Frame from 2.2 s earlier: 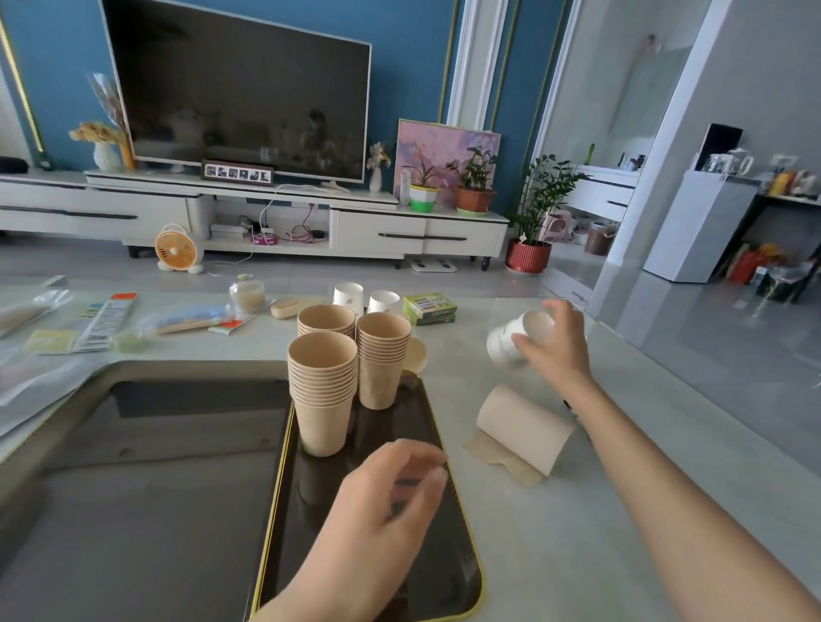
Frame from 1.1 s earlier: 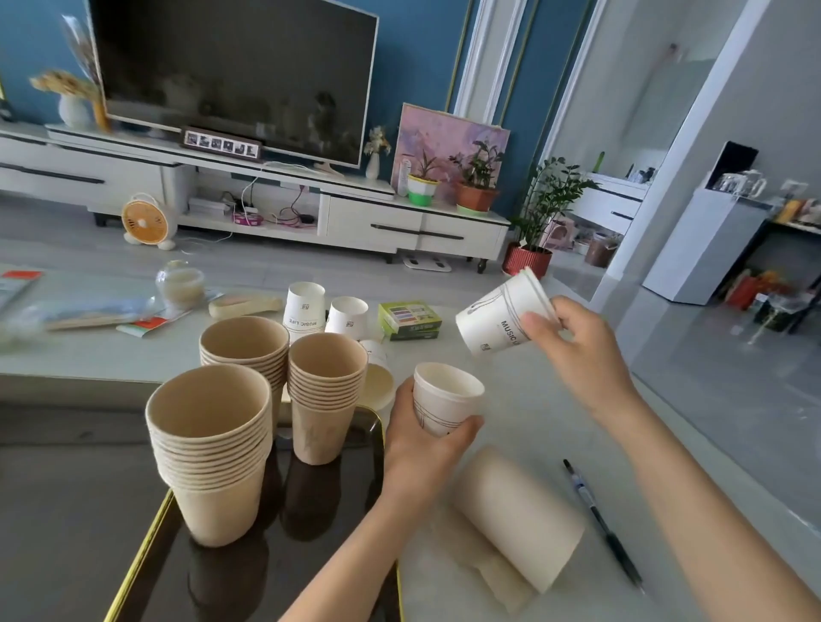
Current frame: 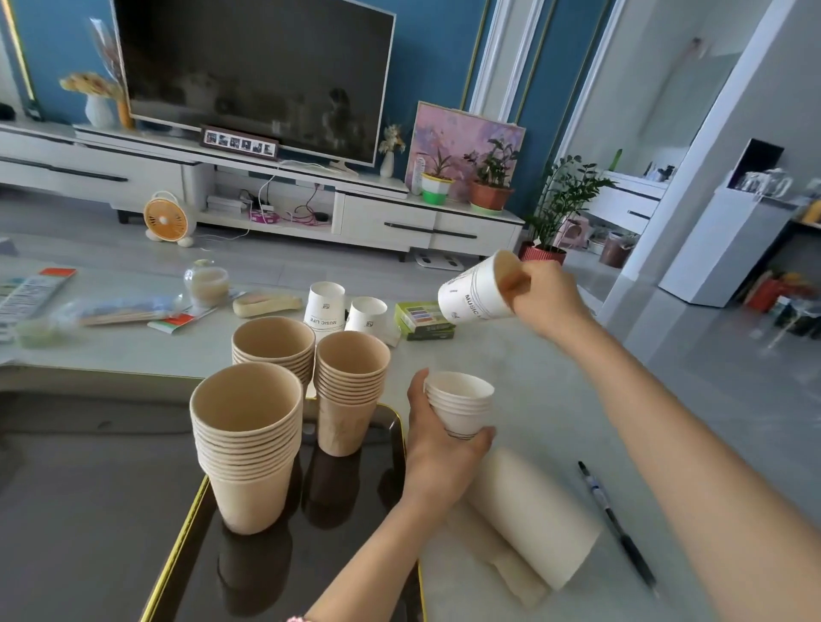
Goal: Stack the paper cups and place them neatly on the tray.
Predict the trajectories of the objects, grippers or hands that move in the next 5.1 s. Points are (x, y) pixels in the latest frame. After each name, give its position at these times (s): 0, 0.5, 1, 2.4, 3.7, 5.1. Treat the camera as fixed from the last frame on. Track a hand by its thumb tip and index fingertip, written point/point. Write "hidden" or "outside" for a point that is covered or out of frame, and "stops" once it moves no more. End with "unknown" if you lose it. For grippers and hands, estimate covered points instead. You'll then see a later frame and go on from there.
white printed paper cup stack: (458, 405) (473, 381) (386, 457) (363, 474) stops
white printed paper cup: (480, 289) (466, 355) hidden hidden hidden hidden
white printed paper cup: (325, 308) (325, 308) (325, 308) (323, 306) (271, 201) hidden
white printed paper cup: (367, 317) (367, 317) (367, 317) (363, 316) (316, 206) hidden
left hand: (495, 428)/(431, 363) (518, 412)/(439, 329) (403, 564)/(355, 445) (329, 306)/(318, 262) (272, 185)/(293, 204) (192, 324)/(218, 298)
right hand: (515, 291)/(499, 285) (482, 348)/(481, 373) (342, 485)/(386, 404) (338, 342)/(378, 308) (318, 75)/(315, 164) (396, 338)/(404, 322)

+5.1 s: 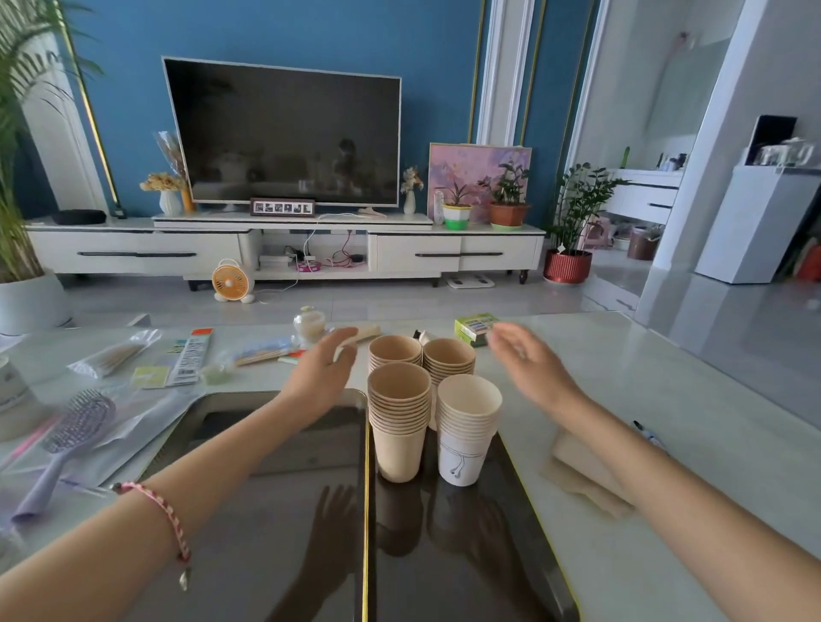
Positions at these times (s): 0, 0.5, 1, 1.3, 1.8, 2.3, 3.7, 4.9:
white printed paper cup: hidden hidden (409, 344) (346, 305) (179, 401) (58, 472) (27, 523) (63, 600)
left hand: (353, 343)/(359, 326) (358, 359)/(365, 356) (394, 351)/(397, 355) (348, 297)/(339, 300) (204, 348)/(210, 358) outside outside outside/(101, 443)
right hand: (486, 332)/(485, 324) (471, 347)/(469, 341) (407, 339)/(408, 345) (444, 290)/(440, 288) (163, 449)/(156, 337) outside/(67, 405) outside/(68, 424) outside/(11, 480)

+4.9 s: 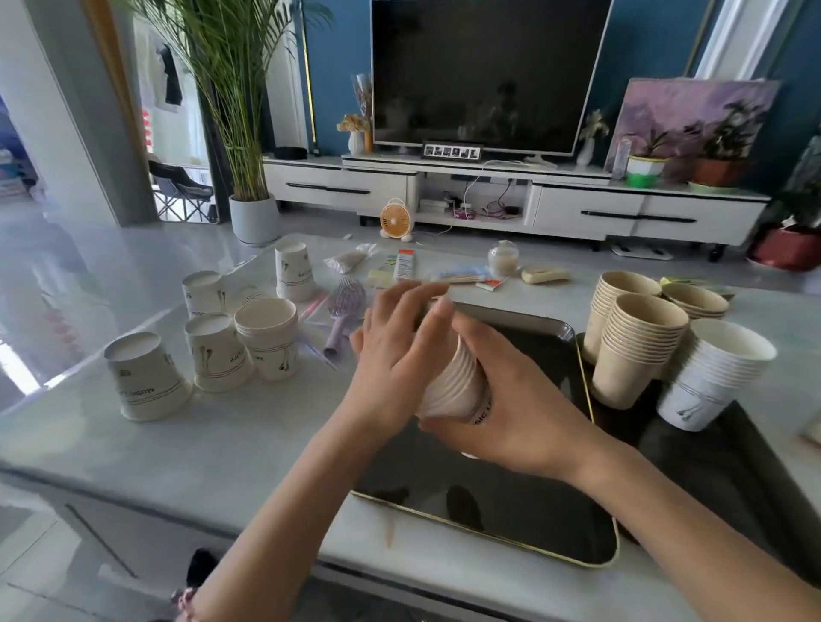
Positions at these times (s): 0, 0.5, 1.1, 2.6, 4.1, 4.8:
white printed paper cup: (455, 382) (688, 430) (643, 403) hidden hidden (650, 404)
white printed paper cup: (269, 337) (269, 337) (269, 337) (283, 338) (313, 319) (412, 319)
white printed paper cup: (145, 376) hidden hidden (130, 368) hidden hidden
white printed paper cup: (217, 351) (217, 351) (217, 351) (217, 351) (231, 338) (335, 356)
left hand: (442, 306)/(461, 290) (622, 372)/(634, 371) (583, 377)/(586, 360) (165, 355)/(94, 349) (194, 322)/(221, 320) (311, 336)/(337, 328)
right hand: (412, 420)/(422, 298) (643, 427)/(709, 385) (610, 433)/(644, 404) (278, 349)/(300, 357) (319, 318)/(312, 320) (424, 310)/(417, 317)

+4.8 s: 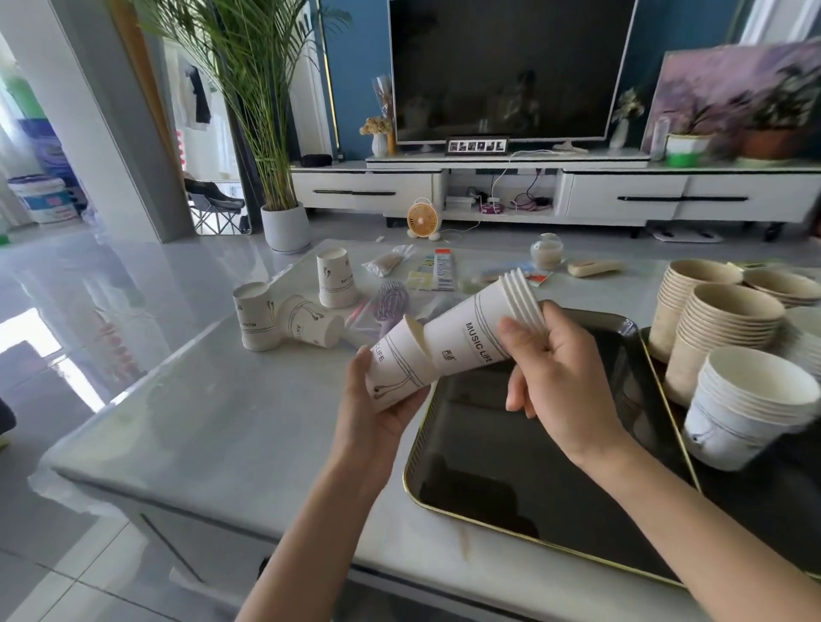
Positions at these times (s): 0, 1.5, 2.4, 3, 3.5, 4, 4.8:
white printed paper cup: (485, 324) outside hidden hidden hidden hidden hidden
white printed paper cup: (399, 364) outside outside stops
white printed paper cup: (257, 315) (257, 315) (257, 315) (257, 315) (239, 311) (285, 319) (291, 312)
white printed paper cup: (310, 323) (310, 323) (310, 323) (310, 323) (299, 320) (321, 260) (311, 263)
left hand: (375, 345)/(399, 335) (732, 492)/(730, 449) (414, 351)/(405, 333) (256, 313)/(200, 296) (242, 287)/(207, 276) (263, 304)/(275, 326) (279, 309)/(303, 328)
right hand: (501, 316)/(496, 323) outside (449, 312)/(448, 312) (301, 342)/(328, 296) (292, 331)/(321, 330) (290, 273)/(347, 226) (325, 263)/(333, 269)

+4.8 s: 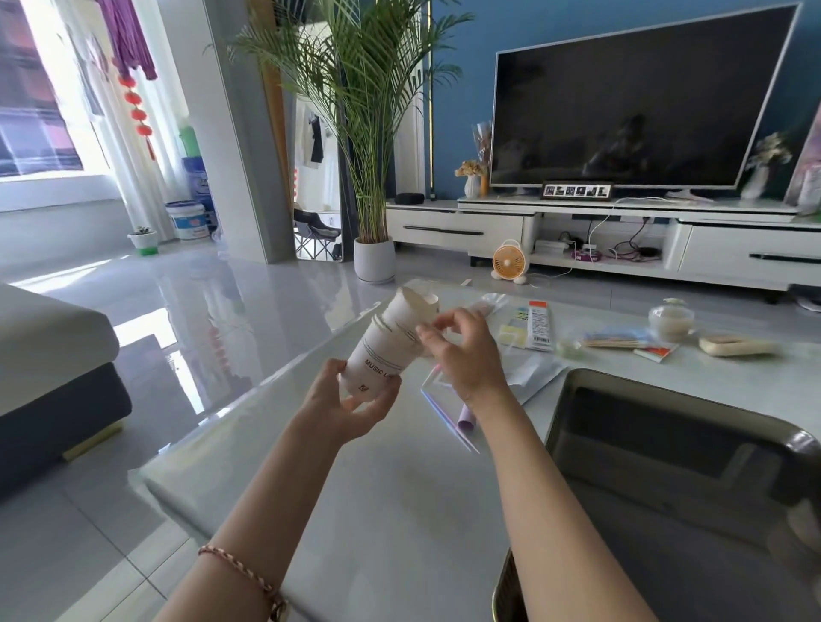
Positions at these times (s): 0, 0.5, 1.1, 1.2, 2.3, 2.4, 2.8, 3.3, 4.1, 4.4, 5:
white printed paper cup: (376, 360) (365, 357) (348, 351) (341, 343) outside outside outside outside outside stops
white printed paper cup: (426, 323) (426, 323) (401, 298) (393, 322) hidden hidden hidden hidden hidden hidden hidden
left hand: (366, 359)/(386, 379) (351, 348)/(372, 358) (330, 348)/(337, 352) (324, 340)/(332, 343) outside outside outside outside outside outside outside
right hand: (421, 318)/(427, 325) (417, 303)/(420, 323) (385, 323)/(401, 287) (385, 346)/(376, 298) outside unknown

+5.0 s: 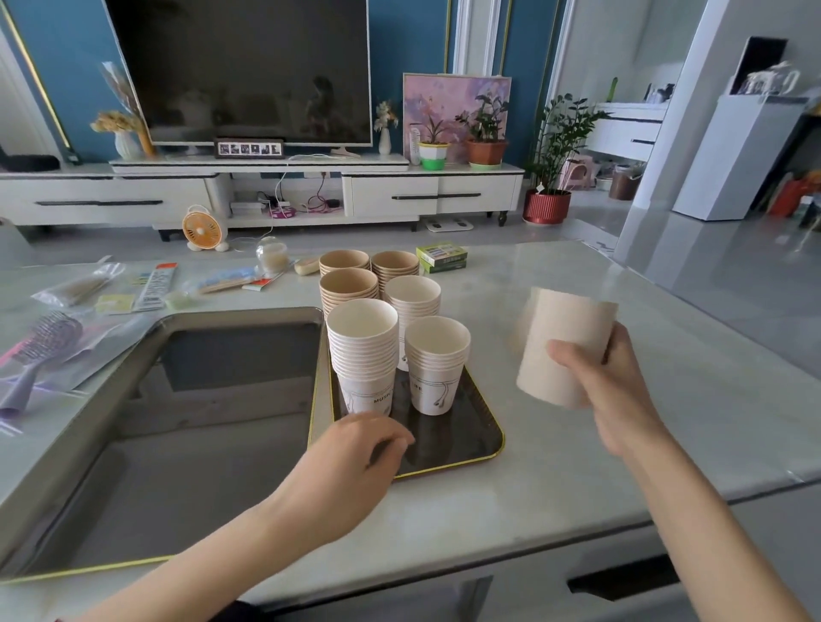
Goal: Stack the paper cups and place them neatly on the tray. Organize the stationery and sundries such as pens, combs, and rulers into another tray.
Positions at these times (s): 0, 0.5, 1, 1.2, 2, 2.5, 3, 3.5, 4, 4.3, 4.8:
beige paper roll: (564, 348) (391, 408) (402, 412) (402, 418) (536, 391) (536, 391) (536, 391) (536, 391) hidden hidden hidden
small black gold-rimmed tray: (404, 398) (404, 398) (404, 398) (404, 398) (474, 378) (499, 368) (492, 350) stops
large dark gold-rimmed tray: (180, 423) (180, 423) (180, 423) (180, 423) (180, 423) (180, 423) (180, 423) (206, 417) (209, 427) (200, 434) (185, 421)
black pen: (594, 354) (594, 354) (594, 354) (594, 354) (594, 354) (602, 355) (621, 321) (329, 333) (217, 367) (190, 349) (209, 345)
left hand: (403, 424)/(423, 417) (361, 448)/(376, 420) (410, 433)/(398, 414) (374, 442)/(386, 410) (434, 419)/(424, 377) (469, 409)/(464, 376) (386, 367)/(369, 340) (243, 426)/(227, 387) (74, 433)/(87, 420) (108, 459)/(102, 446) (13, 401)/(20, 378)
right hand: (544, 348)/(569, 315) (353, 443)/(406, 361) (402, 390)/(411, 366) (490, 369)/(473, 380) (573, 393)/(557, 387) (613, 365)/(623, 363) (653, 342)/(651, 352) (371, 342)/(359, 343) (267, 355)/(257, 357) (233, 339)/(233, 338) (120, 332)/(117, 326)

